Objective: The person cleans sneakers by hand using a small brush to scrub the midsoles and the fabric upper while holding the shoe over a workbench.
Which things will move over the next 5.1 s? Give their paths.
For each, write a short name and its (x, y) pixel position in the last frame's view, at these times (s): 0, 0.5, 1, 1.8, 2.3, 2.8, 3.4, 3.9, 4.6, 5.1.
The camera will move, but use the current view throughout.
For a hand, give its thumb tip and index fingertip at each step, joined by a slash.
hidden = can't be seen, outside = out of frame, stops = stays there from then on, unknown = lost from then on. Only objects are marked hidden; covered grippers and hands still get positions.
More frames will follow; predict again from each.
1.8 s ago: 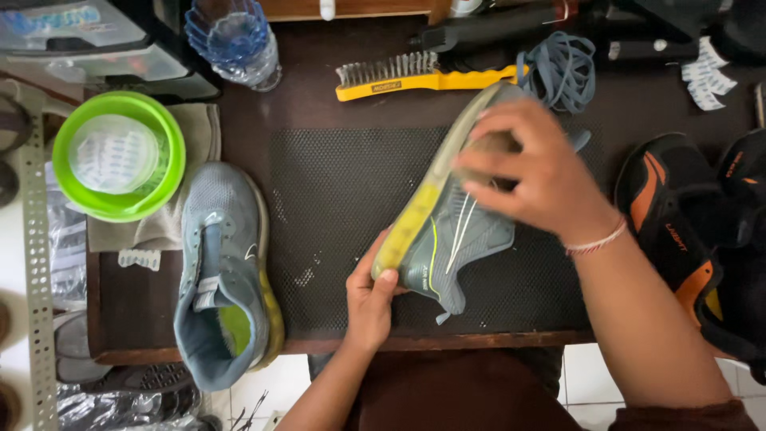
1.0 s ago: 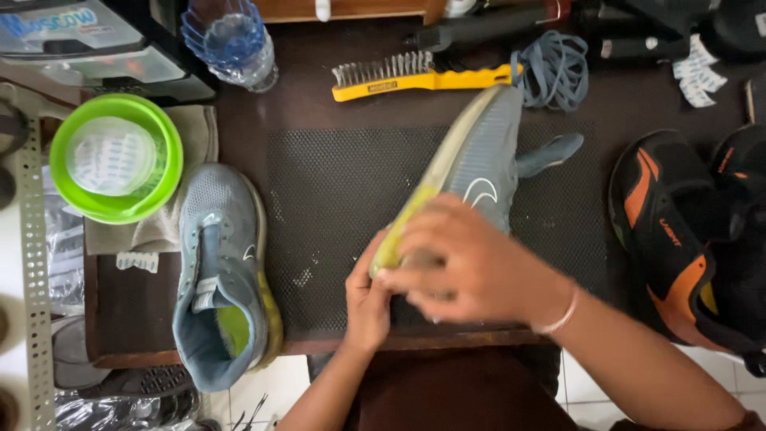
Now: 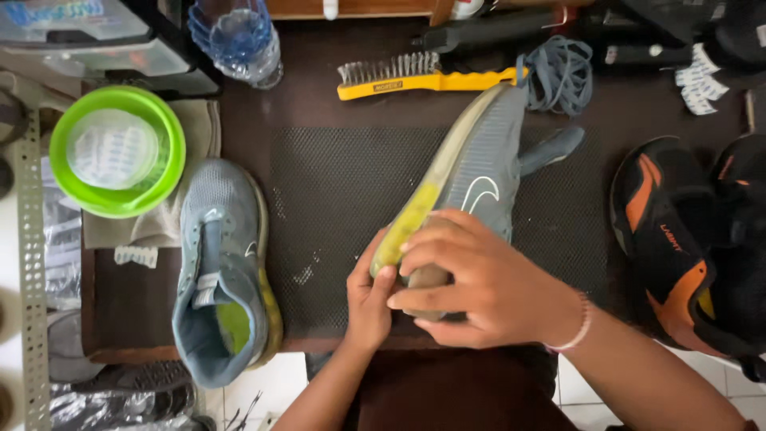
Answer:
gray-blue sneaker with yellow sole: (457, 201) (453, 203) (457, 203) (442, 198) (448, 196) stops
small wooden scrub brush: (429, 273) (505, 147) (532, 103) (454, 186) (519, 80) (442, 202) (559, 74) (446, 192) (567, 62) (459, 191)
left hand: (391, 268)/(388, 233) (388, 265)/(384, 231) (396, 268)/(392, 230) (377, 258)/(379, 231) (378, 258)/(386, 232) (385, 265)/(384, 231) (387, 263)/(385, 230) (390, 264)/(387, 230) (386, 263)/(387, 228) (383, 260)/(383, 230)
right hand: (416, 314)/(400, 298) (479, 171)/(476, 155) (511, 130)/(504, 93) (445, 223)/(425, 199) (493, 115)/(488, 78) (431, 247)/(417, 233) (532, 95)/(534, 66) (435, 231)/(422, 217) (538, 93)/(536, 69) (445, 219)/(431, 208)

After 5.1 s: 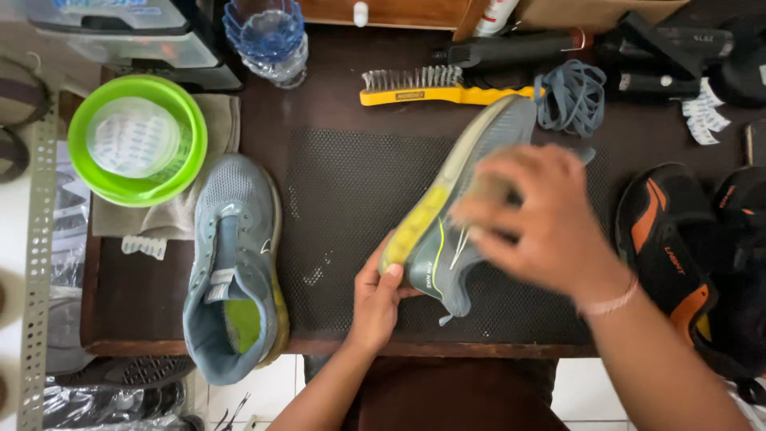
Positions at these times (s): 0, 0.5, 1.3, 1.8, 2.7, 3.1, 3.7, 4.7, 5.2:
small wooden scrub brush: (483, 201) (527, 94) (510, 161) (486, 219) (484, 204) (476, 193) (541, 110) (547, 84) (489, 178)
right hand: (468, 228)/(456, 216) (507, 113)/(502, 93) (493, 181)/(481, 164) (489, 244)/(481, 211) (472, 230)/(462, 208) (463, 224)/(447, 204) (507, 138)/(499, 119) (520, 109)/(514, 87) (476, 205)/(457, 186)

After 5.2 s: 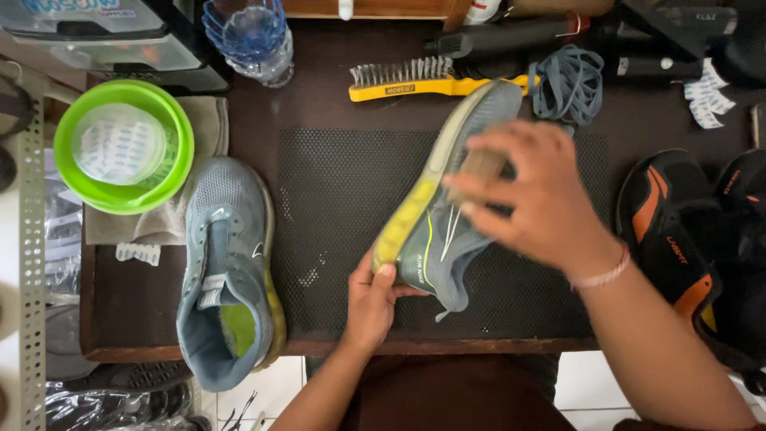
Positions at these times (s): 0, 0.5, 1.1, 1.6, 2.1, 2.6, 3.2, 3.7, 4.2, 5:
gray-blue sneaker with yellow sole: (450, 199) (457, 199) (457, 200) (453, 201) (457, 199) (467, 210) (471, 207) (477, 211) (466, 209) (463, 209)
small wooden scrub brush: (478, 175) (542, 85) (498, 152) (470, 207) (504, 121) (490, 177) (502, 221) (468, 285) (506, 176) (511, 166)
left hand: (392, 266)/(395, 238) (391, 264)/(397, 237) (395, 266)/(396, 234) (396, 266)/(394, 233) (396, 266)/(398, 235) (411, 276)/(402, 234) (416, 277)/(406, 233) (416, 278)/(408, 235) (408, 272)/(398, 234) (406, 272)/(397, 234)
right hand: (465, 202)/(445, 183) (512, 112)/(506, 82) (482, 184)/(468, 163) (470, 230)/(463, 218) (486, 149)/(481, 131) (463, 206)/(458, 182) (481, 257)/(483, 251) (458, 324)/(451, 308) (476, 207)/(483, 198) (480, 195)/(484, 183)

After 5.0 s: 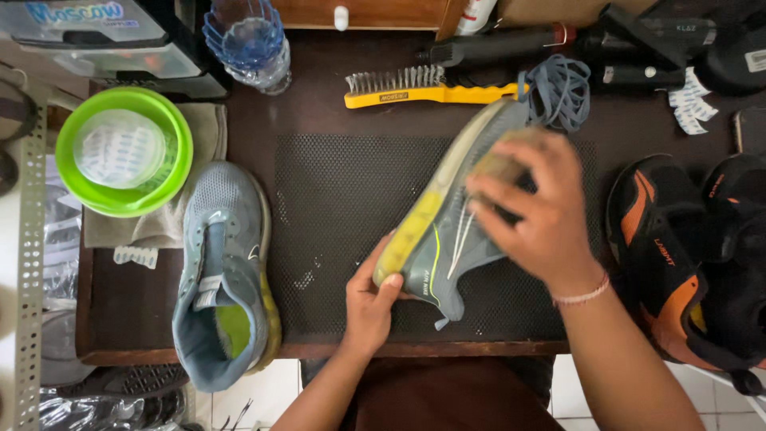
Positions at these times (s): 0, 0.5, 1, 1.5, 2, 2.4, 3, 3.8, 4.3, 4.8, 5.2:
small wooden scrub brush: (500, 170) (489, 254) (471, 223) (534, 128) (477, 279) (502, 149) (538, 157) (545, 147) (474, 290) (502, 177) (514, 205)
left hand: (400, 274)/(391, 237) (400, 275)/(392, 238) (393, 272)/(388, 237) (399, 274)/(392, 237) (400, 274)/(393, 237) (401, 274)/(393, 235) (408, 278)/(399, 238) (402, 275)/(394, 238) (392, 271)/(384, 236) stops
right hand: (471, 198)/(474, 186) (489, 288)/(478, 268) (448, 263)/(446, 246) (496, 157)/(498, 142) (477, 309)/(462, 284) (468, 184)/(476, 172) (503, 187)/(509, 176) (497, 189)/(512, 174) (472, 325)/(461, 297) (470, 207)/(469, 191) (498, 230)/(496, 210)

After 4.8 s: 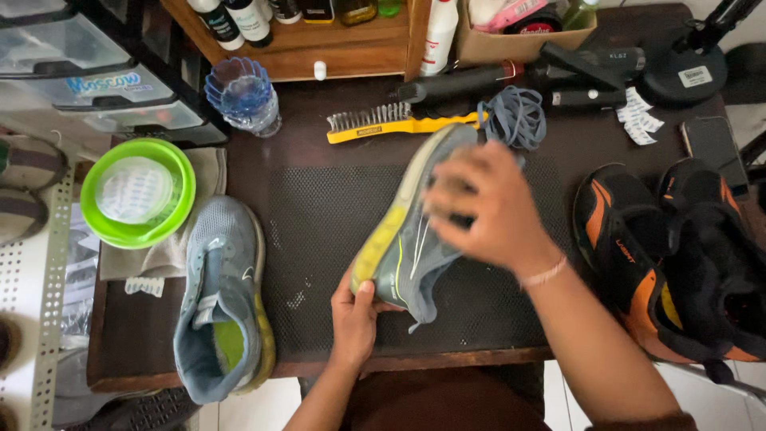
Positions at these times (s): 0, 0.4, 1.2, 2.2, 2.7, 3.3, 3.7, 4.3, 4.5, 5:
gray-blue sneaker with yellow sole: (420, 227) (424, 228) (417, 228) (426, 231) (431, 226) (426, 229) (435, 233) (436, 229) (434, 233) (440, 228)
small wooden scrub brush: (452, 189) (454, 209) (441, 219) (465, 151) (438, 278) (434, 230) (485, 149) (440, 268) (477, 164) (430, 267)
left hand: (370, 283)/(368, 256) (374, 284)/(368, 256) (370, 282)/(369, 255) (380, 287)/(374, 257) (379, 287)/(372, 258) (380, 287)/(374, 256) (386, 290)/(377, 257) stops
right hand: (429, 217)/(426, 204) (444, 231)/(440, 214) (443, 246)/(435, 221) (440, 175)/(443, 157) (435, 300)/(423, 276) (415, 259)/(409, 244) (451, 179)/(457, 164) (433, 297)/(422, 270) (444, 196)/(451, 179) (417, 302)/(407, 278)

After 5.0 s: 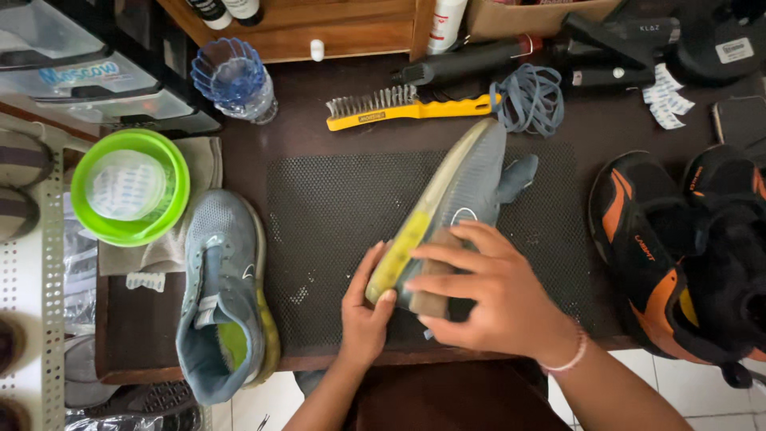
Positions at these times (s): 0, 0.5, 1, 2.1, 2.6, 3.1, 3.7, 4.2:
gray-blue sneaker with yellow sole: (446, 225) (433, 204) (430, 204) (441, 223) (466, 218) (458, 227) (436, 227) (432, 240)
small wooden scrub brush: (436, 275) (544, 245) (514, 255) (481, 264) (505, 301) (503, 228) (444, 287) (464, 211)
left hand: (392, 287)/(380, 248) (384, 271)/(388, 243) (379, 272)/(421, 278) (413, 282)/(399, 282) (444, 236)/(408, 274) (422, 251)/(410, 270) (381, 260)/(376, 276) (393, 286)/(389, 285)
right hand: (422, 311)/(411, 287) (598, 289)/(561, 233) (556, 288)/(523, 238) (495, 280)/(473, 242) (480, 376)/(511, 321) (488, 253)/(503, 226) (435, 347)/(442, 309) (446, 229)/(451, 207)

